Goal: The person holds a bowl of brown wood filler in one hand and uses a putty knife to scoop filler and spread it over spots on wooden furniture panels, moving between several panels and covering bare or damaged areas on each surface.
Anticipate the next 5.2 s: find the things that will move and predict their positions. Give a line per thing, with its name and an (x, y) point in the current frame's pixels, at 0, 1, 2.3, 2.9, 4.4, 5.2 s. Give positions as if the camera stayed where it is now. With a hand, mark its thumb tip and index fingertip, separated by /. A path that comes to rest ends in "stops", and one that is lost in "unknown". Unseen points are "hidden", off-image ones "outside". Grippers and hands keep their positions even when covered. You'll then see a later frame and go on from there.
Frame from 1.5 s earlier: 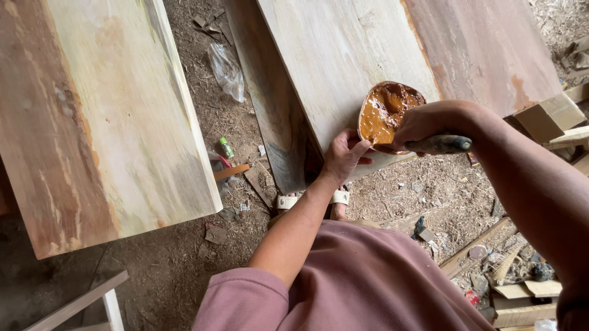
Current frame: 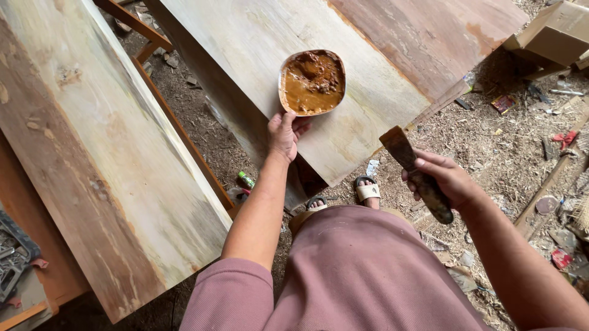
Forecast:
putty knife with dark handle: (417, 175) (390, 190) (417, 195) (390, 206) (409, 170) (439, 216)
right hand: (418, 163)/(403, 148) (376, 176)/(379, 166) (423, 183)/(407, 169) (392, 200)/(380, 182) (398, 153)/(401, 141) (436, 192)/(418, 188)

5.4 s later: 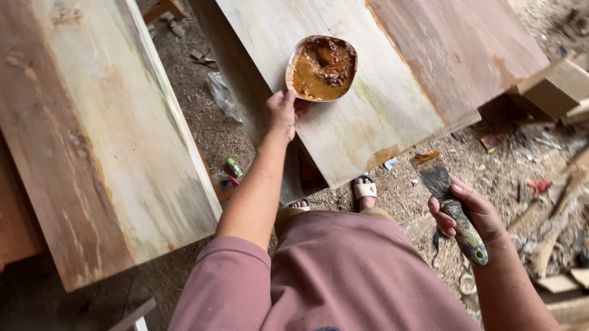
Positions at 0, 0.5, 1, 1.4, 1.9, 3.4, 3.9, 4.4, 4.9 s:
bowl of brown wood filler: (321, 68) (292, 82) (297, 149) (307, 189) (331, 220) (333, 198) (328, 211) (330, 203) (326, 205)
putty knife with dark handle: (451, 207) (473, 137) (412, 71) (353, 30) (354, 31) (379, 32) outside (397, 8) (382, 32)
left hand: (295, 82)/(301, 83) (279, 109)/(282, 109) (284, 185)/(290, 186) (298, 223)/(299, 214) (344, 255)/(335, 246) (350, 234)/(326, 214) (347, 246)/(326, 228) (349, 238)/(328, 220) (346, 239)/(325, 220)
right hand: (454, 187)/(436, 179) (473, 116)/(448, 119) (408, 55)/(385, 57) (360, 38)/(340, 30) (336, 35)/(326, 30) (361, 46)/(374, 42) (371, 5)/(351, 2) (375, 15)/(361, 14) (360, 42)/(358, 39)

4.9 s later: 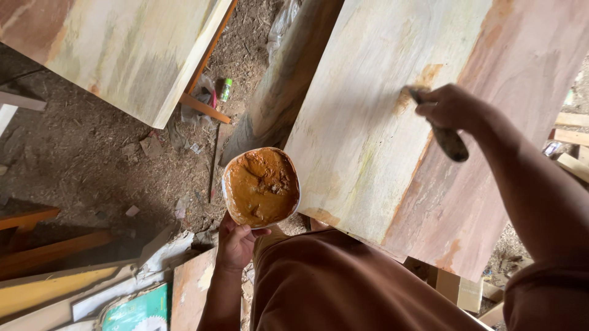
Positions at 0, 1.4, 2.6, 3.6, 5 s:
bowl of brown wood filler: (260, 188) (259, 179) (257, 181) (251, 186) (270, 162)
putty knife with dark handle: (438, 124) (415, 157) (417, 155) (467, 97) (442, 156)
left hand: (245, 226)/(247, 197) (243, 218)/(247, 188) (242, 219)/(245, 191) (237, 225)/(238, 195) (252, 202)/(255, 177)
right hand: (419, 111)/(420, 107) (398, 143)/(400, 144) (396, 143)/(401, 140) (446, 82)/(440, 72) (422, 145)/(405, 124)

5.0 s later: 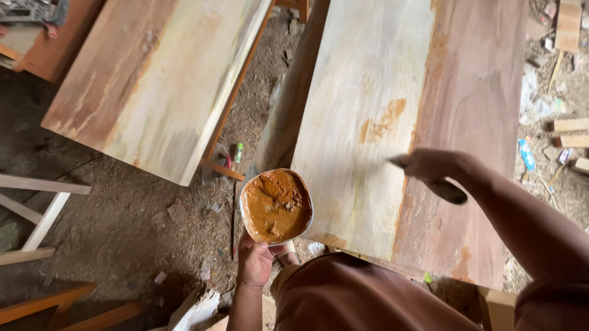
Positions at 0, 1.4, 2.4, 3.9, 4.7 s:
bowl of brown wood filler: (276, 206) (303, 242) (304, 239) (276, 233) (275, 222)
putty knife with dark handle: (429, 180) (442, 175) (411, 136) (399, 141) (413, 175)
left hand: (263, 243)/(265, 221) (284, 279)/(291, 243) (284, 273)/(291, 239) (252, 266)/(262, 233) (250, 250)/(265, 224)
right hand: (408, 173)/(390, 158) (424, 158)/(408, 159) (392, 125)/(387, 112) (404, 152)/(395, 133) (388, 164)/(393, 163)

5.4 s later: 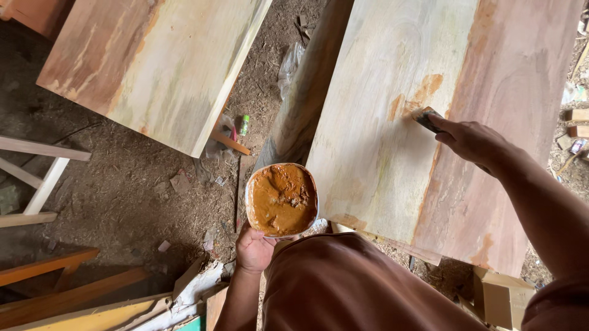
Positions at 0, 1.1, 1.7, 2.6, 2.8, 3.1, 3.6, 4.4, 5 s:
bowl of brown wood filler: (282, 200) (281, 183) (284, 176) (293, 226) (301, 234) (298, 232) (274, 205) (260, 191) (265, 190)
putty knife with dark handle: (438, 127) (431, 235) (376, 285) (389, 316) (400, 322) (407, 310) (413, 215) (403, 153) (408, 168)
left hand: (257, 232)/(268, 198) (255, 211)/(269, 183) (252, 197)/(271, 172) (262, 251)/(281, 223) (267, 259)/(283, 230) (264, 258)/(278, 230) (240, 226)/(256, 202) (227, 211)/(242, 190) (231, 209)/(246, 189)
right hand: (439, 137)/(432, 121) (401, 212)/(393, 200) (377, 261)/(361, 266) (391, 290)/(375, 302) (403, 298)/(385, 306) (415, 286)/(391, 305) (418, 196)/(406, 191) (401, 164)/(400, 143) (401, 150)/(401, 144)

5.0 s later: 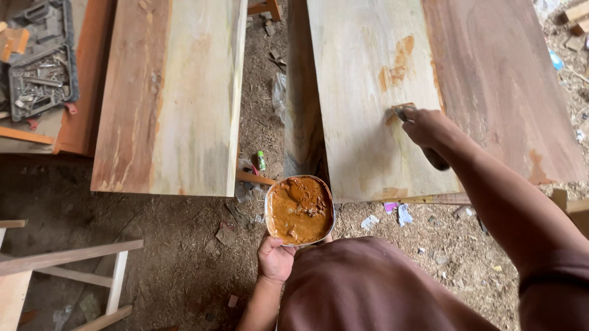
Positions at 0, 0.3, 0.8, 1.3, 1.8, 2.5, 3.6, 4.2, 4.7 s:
bowl of brown wood filler: (300, 211) (304, 204) (301, 207) (317, 184) (350, 173) (370, 170) (376, 171) (365, 167) (356, 150)
putty knife with dark handle: (421, 137) (417, 159) (426, 180) (422, 206) (428, 241) (415, 238) (416, 235) (415, 224) (419, 165)
left hand: (277, 239)/(283, 217) (282, 233)/(288, 210) (282, 234)/(287, 214) (296, 211)/(303, 187) (327, 200)/(336, 176) (352, 203)/(354, 179) (357, 204)/(361, 181) (349, 197)/(355, 183) (339, 183)/(343, 162)
right hand: (406, 124)/(404, 119) (399, 150)/(392, 146) (394, 172)/(389, 165) (420, 181)/(403, 206) (392, 221)/(382, 198) (383, 216)/(376, 198) (383, 213)/(378, 199) (376, 207)/(367, 199) (402, 145)/(388, 161)

